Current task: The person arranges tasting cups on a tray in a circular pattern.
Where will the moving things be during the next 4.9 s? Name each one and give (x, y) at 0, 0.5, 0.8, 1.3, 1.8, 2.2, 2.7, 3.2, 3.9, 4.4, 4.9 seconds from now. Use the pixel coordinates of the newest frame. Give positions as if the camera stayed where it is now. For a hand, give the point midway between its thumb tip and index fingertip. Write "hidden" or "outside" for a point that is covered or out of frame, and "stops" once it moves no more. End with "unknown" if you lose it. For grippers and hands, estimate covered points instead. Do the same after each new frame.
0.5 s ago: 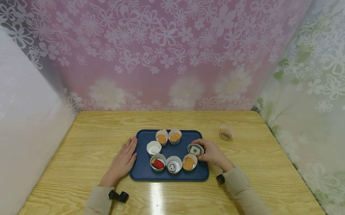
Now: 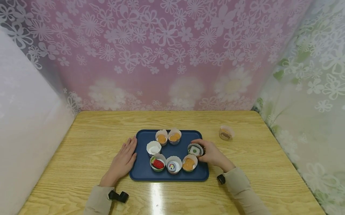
paper cup with brown snack: (226, 134) (226, 134) (226, 134) (226, 134) (226, 134) (226, 133) (226, 133) (218, 130) (194, 132) (188, 137) (188, 139)
right hand: (199, 150) (203, 145) (207, 137) (222, 122) (231, 126) (228, 130) (227, 130) (218, 126) (195, 130) (189, 137) (189, 138)

